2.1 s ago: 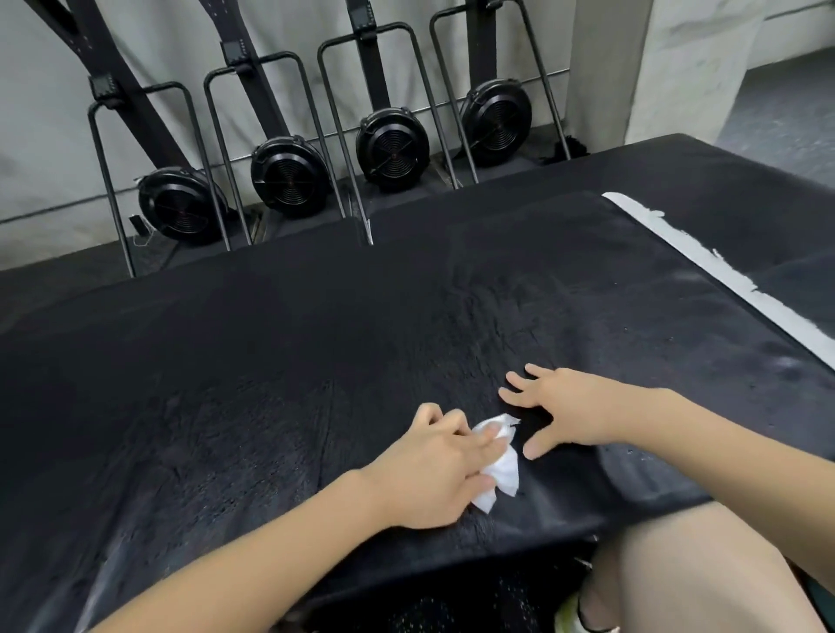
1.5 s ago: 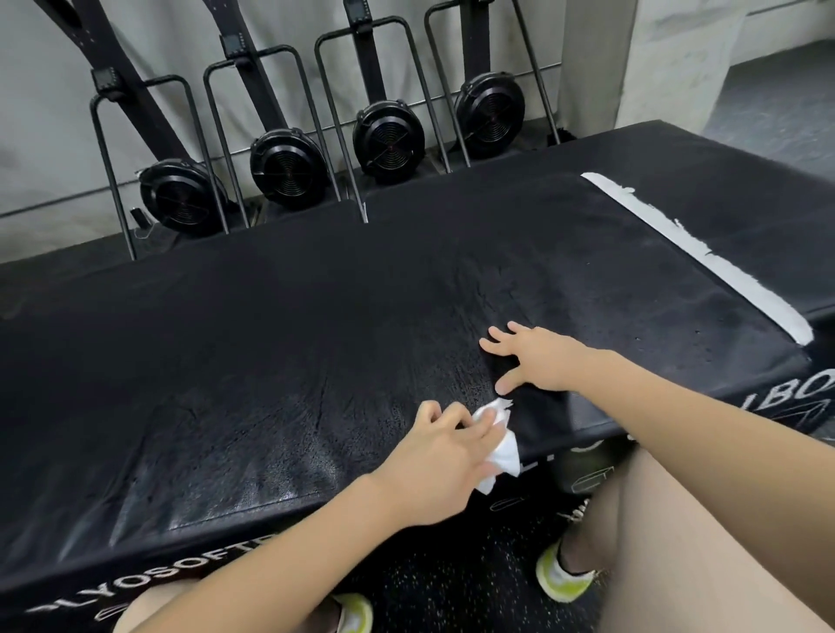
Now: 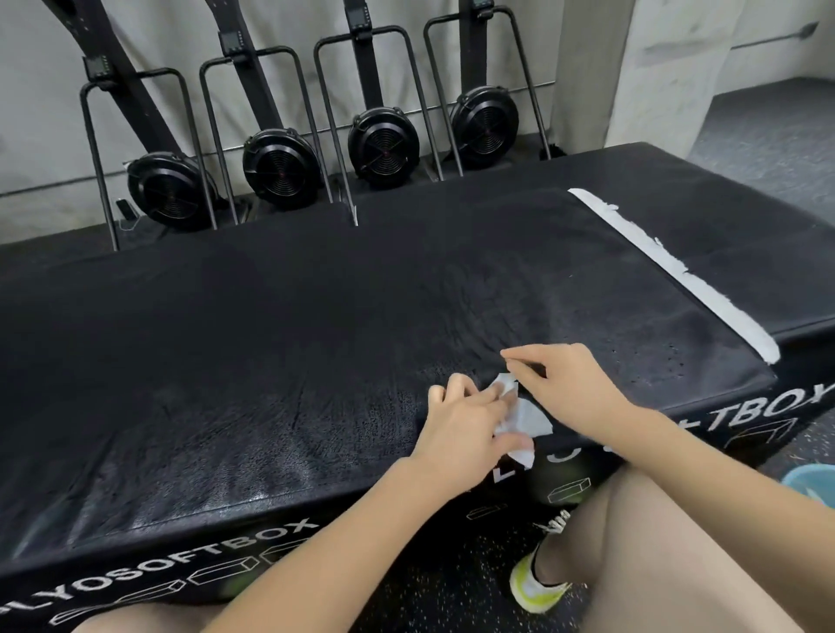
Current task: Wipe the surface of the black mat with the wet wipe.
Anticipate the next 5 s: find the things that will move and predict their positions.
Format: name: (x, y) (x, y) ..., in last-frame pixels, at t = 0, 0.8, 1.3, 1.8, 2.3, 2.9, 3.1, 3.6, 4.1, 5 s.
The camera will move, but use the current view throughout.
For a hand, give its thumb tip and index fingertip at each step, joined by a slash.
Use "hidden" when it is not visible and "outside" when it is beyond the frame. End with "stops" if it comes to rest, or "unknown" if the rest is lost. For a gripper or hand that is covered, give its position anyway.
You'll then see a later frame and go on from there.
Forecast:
white wet wipe: (522, 420) (491, 387) (477, 350) (462, 321) (458, 316) (459, 292) (448, 278) (452, 282) (432, 256) (416, 239)
left hand: (533, 437)/(511, 401) (447, 429)/(446, 362) (448, 428)/(445, 361) (448, 425)/(447, 359) (427, 355)/(425, 292) (432, 356)/(419, 305) (432, 355)/(418, 306) (430, 357)/(418, 312) (429, 356)/(412, 309) (418, 303)/(412, 257)
right hand: (515, 362)/(500, 353) (497, 397)/(497, 402) (472, 357)/(473, 361) (466, 334)/(461, 344) (459, 318)/(457, 324) (464, 298)/(460, 296) (456, 285)/(448, 285) (469, 297)/(459, 290) (448, 267)/(436, 259) (413, 242)/(409, 238)

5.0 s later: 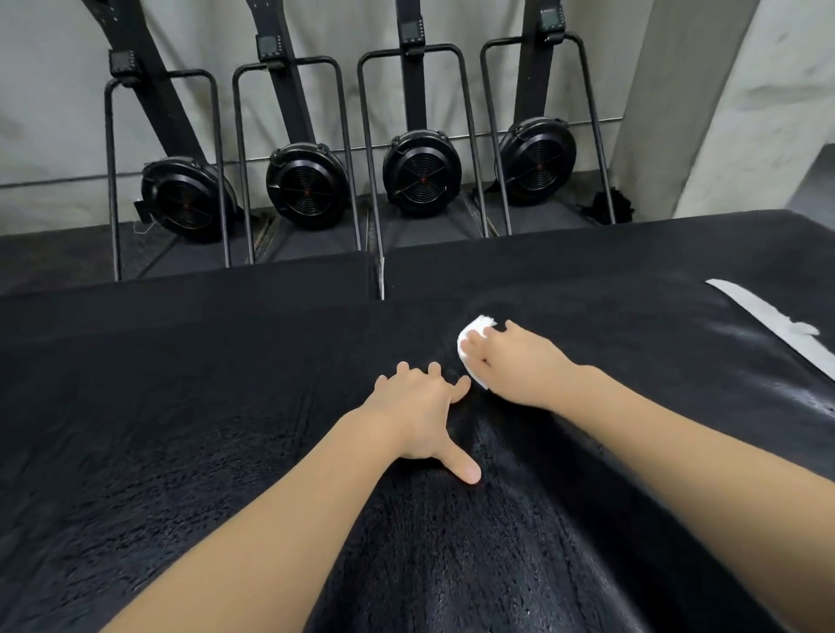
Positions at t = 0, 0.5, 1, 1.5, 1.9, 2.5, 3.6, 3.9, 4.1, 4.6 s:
white wet wipe: (474, 343) (442, 309) (475, 315) (504, 323) (557, 321) (564, 351) (650, 429) (519, 579) (624, 518) outside
left hand: (475, 482)/(465, 376) (475, 482)/(464, 373) (474, 482)/(465, 372) (473, 481)/(465, 371) (473, 481)/(466, 371) (475, 479)/(460, 362) outside/(473, 470) outside/(472, 463) stops
right hand: (471, 354)/(461, 335) (454, 314)/(448, 321) (477, 320)/(478, 319) (512, 328)/(510, 330) (570, 323)/(562, 310) (584, 362)/(578, 343) (672, 462)/(669, 426) outside/(510, 581) (676, 564)/(632, 513) outside

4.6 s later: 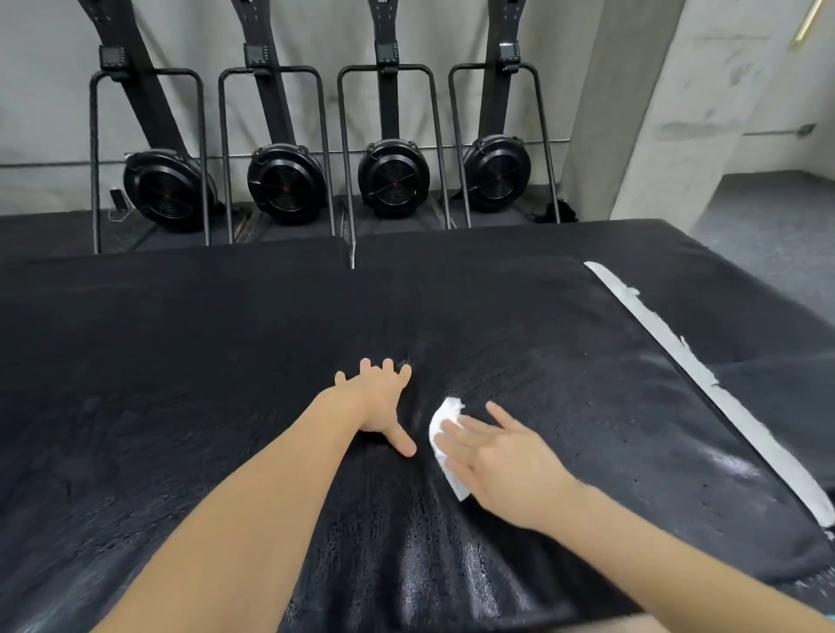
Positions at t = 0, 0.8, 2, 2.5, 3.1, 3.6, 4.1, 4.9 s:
white wet wipe: (446, 441) (550, 456) (612, 538) (504, 577) (524, 590) (523, 538) (475, 337) (383, 293)
black mat with white edge strip: (359, 418) (359, 418) (359, 418) (359, 418) (359, 418) (340, 383) (316, 277) (270, 201)
left hand: (412, 454)/(406, 361) (411, 444)/(409, 427) (442, 540)/(434, 434) (444, 539)/(435, 434) outside/(461, 537) (437, 570)/(493, 508) (350, 382)/(434, 294) outside/(72, 102)
right hand: (462, 463)/(448, 444) (571, 477)/(549, 443) (628, 572)/(605, 526) (533, 614)/(505, 590) (542, 629)/(532, 590) (545, 576)/(533, 543) (538, 360)/(484, 309) (441, 347)/(391, 290)

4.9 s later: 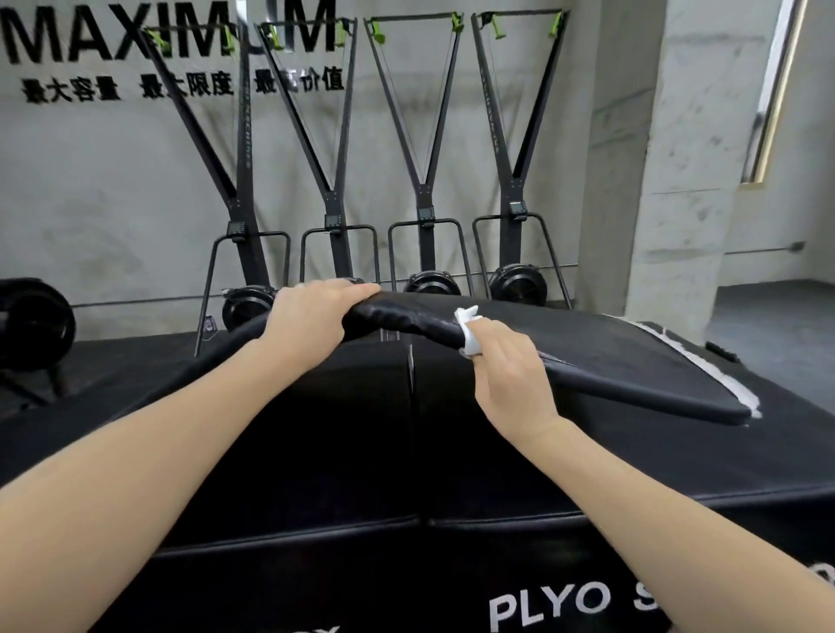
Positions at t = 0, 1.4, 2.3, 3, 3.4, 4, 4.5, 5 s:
white wet wipe: (467, 330) (499, 499) (481, 510) (568, 512) (530, 520) (610, 524) (627, 547) (555, 557)
black mat with white edge strip: (372, 313) (341, 452) stops
left hand: (334, 309)/(376, 279) (448, 529)/(454, 460) (450, 536)/(459, 465) stops
right hand: (487, 349)/(470, 328) (503, 514)/(506, 520) (493, 536)/(485, 526) (580, 538)/(573, 527) (532, 542)/(528, 531) (604, 543)/(604, 539) (619, 532)/(617, 550) (549, 550)/(552, 585)

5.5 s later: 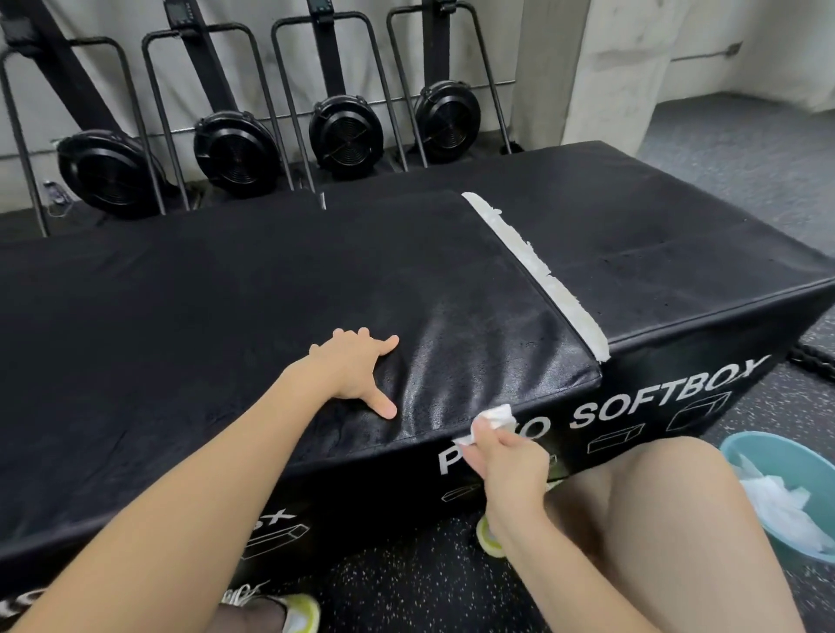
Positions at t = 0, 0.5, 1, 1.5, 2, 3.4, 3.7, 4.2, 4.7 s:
white wet wipe: (488, 423) (386, 449) (414, 434) (276, 468) (388, 425) (426, 266) (409, 238) (383, 222) (393, 213)
left hand: (394, 419)/(396, 333) (351, 425)/(384, 398) (394, 453)/(411, 406) (250, 487)/(274, 463) (373, 449)/(393, 407) (421, 278)/(433, 272) (403, 251)/(414, 233) (388, 229)/(381, 229) (401, 221)/(398, 209)
right hand: (475, 423)/(480, 457) (364, 447)/(355, 476) (427, 415)/(422, 428) (469, 419)/(456, 410) (475, 403)/(463, 395) (446, 283)/(448, 271) (447, 288)/(448, 268) (443, 295)/(443, 268) (443, 297)/(441, 273)

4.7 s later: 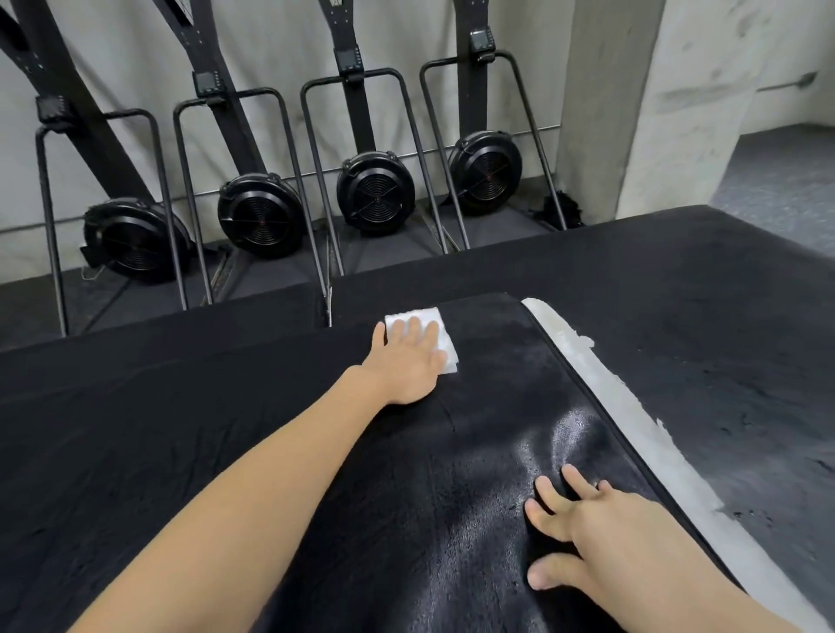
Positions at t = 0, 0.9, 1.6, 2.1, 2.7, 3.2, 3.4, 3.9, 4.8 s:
white wet wipe: (423, 338) (426, 330) (493, 306) (517, 350) (512, 317) (530, 346) (590, 431) (517, 367) (510, 461)
left hand: (435, 353)/(430, 329) (440, 343)/(428, 318) (505, 308)/(489, 289) (518, 353)/(532, 330) (517, 328)/(520, 310) (536, 357)/(535, 327) (583, 454)/(608, 410) (530, 384)/(531, 342) (524, 493)/(530, 429)
right hand: (518, 566)/(505, 482) (504, 451)/(504, 400) (501, 452)/(502, 400) (504, 452)/(507, 408) (530, 471)/(534, 437) (573, 455)/(542, 433) (669, 428)/(638, 424) (668, 444)/(637, 441) (630, 467)/(613, 476)

